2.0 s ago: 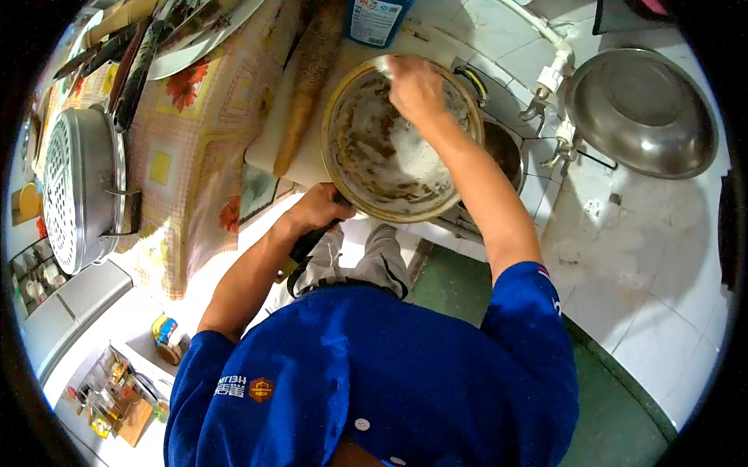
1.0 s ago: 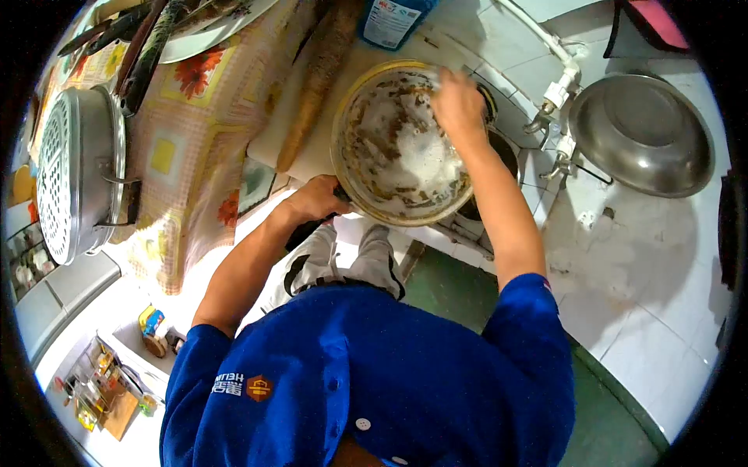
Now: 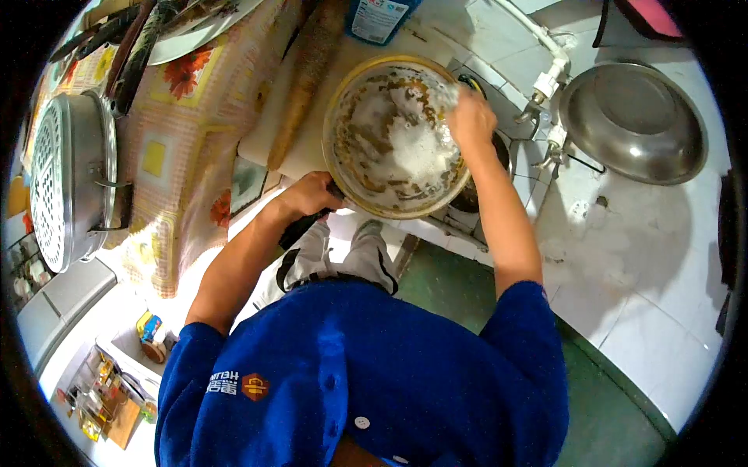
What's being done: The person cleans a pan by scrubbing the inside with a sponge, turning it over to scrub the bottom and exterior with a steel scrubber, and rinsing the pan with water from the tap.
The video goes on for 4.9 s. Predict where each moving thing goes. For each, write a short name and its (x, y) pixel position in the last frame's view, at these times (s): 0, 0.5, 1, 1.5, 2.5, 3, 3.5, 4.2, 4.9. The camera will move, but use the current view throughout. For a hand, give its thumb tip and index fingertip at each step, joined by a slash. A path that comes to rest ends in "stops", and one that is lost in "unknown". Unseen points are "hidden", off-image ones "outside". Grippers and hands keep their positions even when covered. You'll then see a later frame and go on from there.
steel wool scrubber: (452, 97) (388, 200) (418, 128) (413, 131) (400, 147) (391, 158) (347, 141) (344, 130) (414, 170)
right hand: (453, 107)/(461, 96) (391, 206)/(394, 199) (424, 142)/(421, 122) (417, 143)/(411, 127) (401, 179)/(399, 154) (398, 180)/(391, 158) (343, 149)/(340, 128) (356, 145)/(350, 132) (422, 176)/(412, 165)

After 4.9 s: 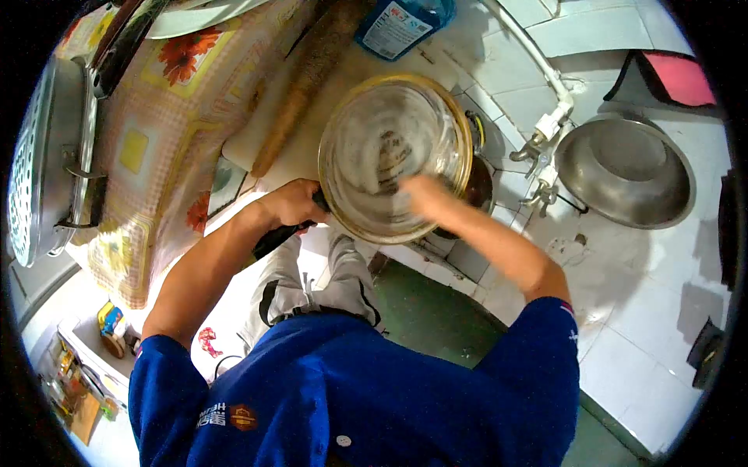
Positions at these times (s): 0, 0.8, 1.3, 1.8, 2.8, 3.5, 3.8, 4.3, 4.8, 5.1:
gold-rimmed pan with black handle: (395, 158) (393, 159) (393, 161) (388, 160) (388, 162) (385, 163) (396, 176) (433, 193) (469, 218) (484, 212)
steel wool scrubber: (402, 194) (405, 193) (341, 188) (355, 95) (410, 200) (422, 111) (349, 210) (435, 219) (507, 226) (507, 226)
left hand: (329, 222)/(330, 212) (325, 221)/(323, 213) (325, 217)/(324, 209) (318, 223)/(319, 215) (319, 224)/(318, 215) (313, 222)/(314, 214) (318, 236)/(320, 220) (359, 266)/(360, 248) (413, 277)/(408, 263) (436, 258)/(432, 247)
right hand: (410, 200)/(401, 188) (413, 203)/(412, 197) (351, 201)/(347, 190) (364, 122)/(363, 117) (414, 202)/(410, 195) (423, 128)/(420, 121) (357, 219)/(351, 202) (430, 234)/(434, 218) (509, 244)/(508, 240) (520, 238)/(516, 235)

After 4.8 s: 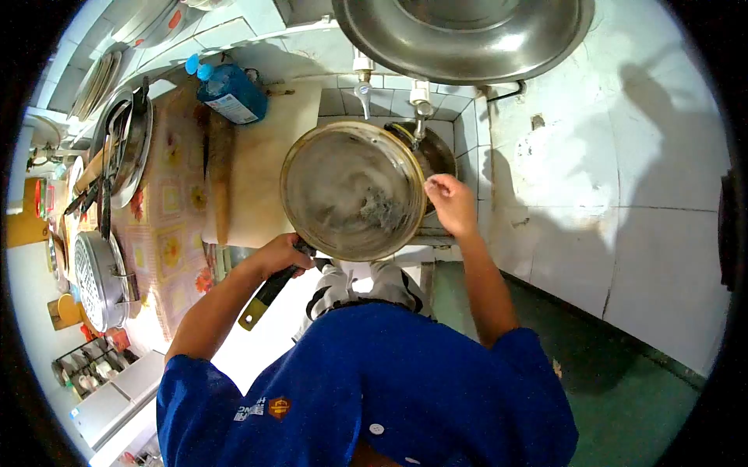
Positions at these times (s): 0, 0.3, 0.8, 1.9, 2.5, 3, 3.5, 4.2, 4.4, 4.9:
gold-rimmed pan with black handle: (353, 190) (378, 174) (389, 167) (382, 163) (387, 166) (381, 170) (373, 161) (369, 168) (369, 172) (389, 183)
steel wool scrubber: (380, 207) (380, 207) (380, 207) (380, 207) (380, 207) (348, 190) (368, 208) (384, 197) (428, 152) (456, 156)
left hand: (313, 266)/(312, 256) (343, 241)/(342, 233) (357, 227)/(357, 221) (342, 230)/(345, 224) (349, 233)/(354, 223) (344, 235)/(345, 224) (336, 225)/(337, 211) (334, 232)/(340, 219) (335, 235)/(342, 226) (333, 237)/(336, 233)
right hand: (425, 187)/(430, 184) (439, 172)/(441, 172) (410, 132)/(427, 137) (440, 135)/(440, 130) (411, 157)/(412, 152) (346, 202)/(348, 174) (376, 215)/(377, 191) (391, 208)/(385, 189) (435, 167)/(436, 154) (453, 172)/(469, 149)

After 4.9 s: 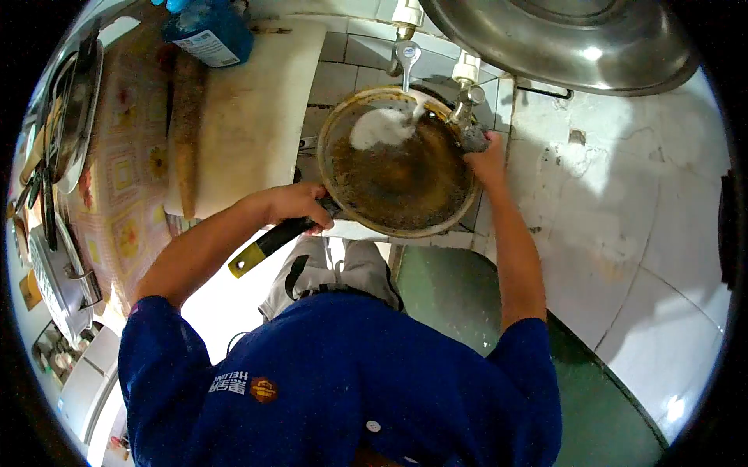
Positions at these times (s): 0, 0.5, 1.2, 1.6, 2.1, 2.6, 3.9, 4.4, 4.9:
gold-rimmed pan with black handle: (399, 161) (452, 180) (507, 190) (515, 191) (514, 206) (499, 209) (365, 148) (366, 141) (370, 150)
steel wool scrubber: (475, 140) (551, 183) (578, 255) (560, 281) (571, 286) (574, 281) (400, 154) (381, 135) (381, 135)
left hand: (331, 226)/(333, 219) (352, 207)/(367, 189) (414, 184)/(410, 163) (440, 183)/(446, 169) (420, 184)/(423, 162) (385, 170)/(391, 152) (266, 211)/(272, 191) (271, 208)/(274, 188) (272, 220)/(278, 201)
right hand: (467, 156)/(488, 135) (539, 205)/(564, 185) (559, 260)/(607, 250) (543, 276)/(591, 288) (548, 281)/(587, 288) (550, 278)/(584, 273) (403, 176)/(427, 150) (471, 112)/(475, 116) (484, 114)/(489, 111)

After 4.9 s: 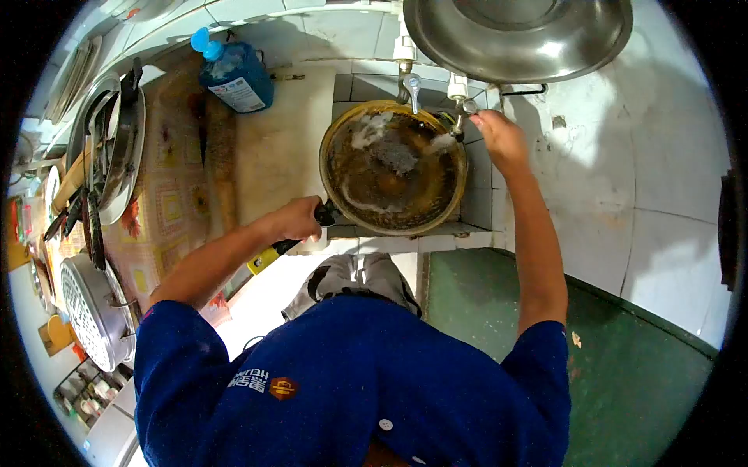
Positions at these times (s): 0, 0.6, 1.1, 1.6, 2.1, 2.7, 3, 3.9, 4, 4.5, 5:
gold-rimmed pan with black handle: (393, 167) (400, 169) (401, 169) (404, 170) (403, 167) (391, 161) (393, 162) (409, 167) (407, 165) (394, 139) (399, 143)
steel wool scrubber: (396, 156) (396, 156) (396, 156) (406, 150) (410, 145) (414, 135) (408, 143) (371, 146) (387, 123) (397, 184) (370, 174)
left hand: (317, 237)/(320, 221) (333, 247)/(335, 228) (338, 250)/(337, 228) (341, 246)/(336, 222) (337, 242)/(335, 217) (332, 239)/(329, 218) (333, 238)/(330, 215) (349, 237)/(346, 222) (342, 234)/(340, 220) (331, 215)/(329, 193) (336, 216)/(335, 193)
right hand: (477, 120)/(481, 117) (478, 118)/(484, 118) (479, 121)/(485, 122) (403, 163)/(417, 142) (406, 167)/(401, 145) (418, 147)/(427, 129) (413, 160)/(414, 146) (376, 157)/(378, 148) (393, 136)/(395, 126) (400, 188)/(400, 184) (380, 182)/(381, 173)

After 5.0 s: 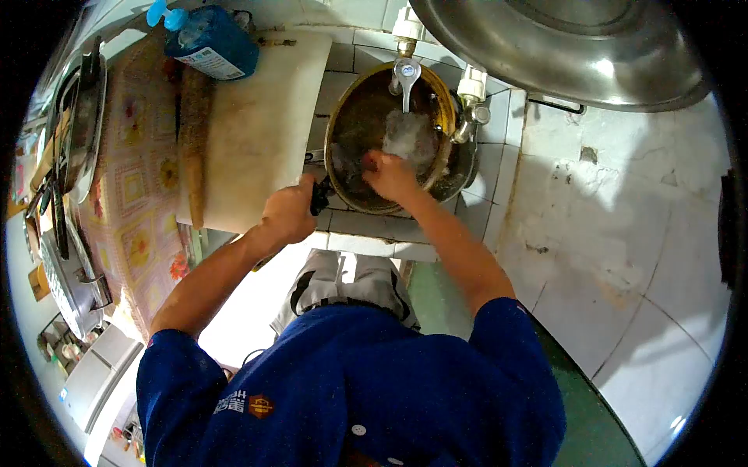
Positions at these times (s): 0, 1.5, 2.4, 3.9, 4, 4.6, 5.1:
gold-rimmed pan with black handle: (389, 138) (350, 160) (359, 167) (505, 256) (513, 249) (538, 237) (540, 236)
steel wool scrubber: (353, 166) (443, 149) (451, 167) (621, 378) (629, 380) (672, 351) (690, 351)
left hand: (301, 214)/(305, 186) (230, 207)/(246, 183) (222, 199)/(248, 169) (404, 183)/(413, 166) (420, 188)/(425, 172) (456, 198)/(464, 177) (432, 197)/(432, 181)
right hand: (363, 177)/(367, 166) (454, 148)/(442, 146) (465, 166)/(452, 157) (638, 370)/(633, 338) (649, 373)/(644, 335) (657, 333)/(678, 289) (676, 321)/(693, 281)

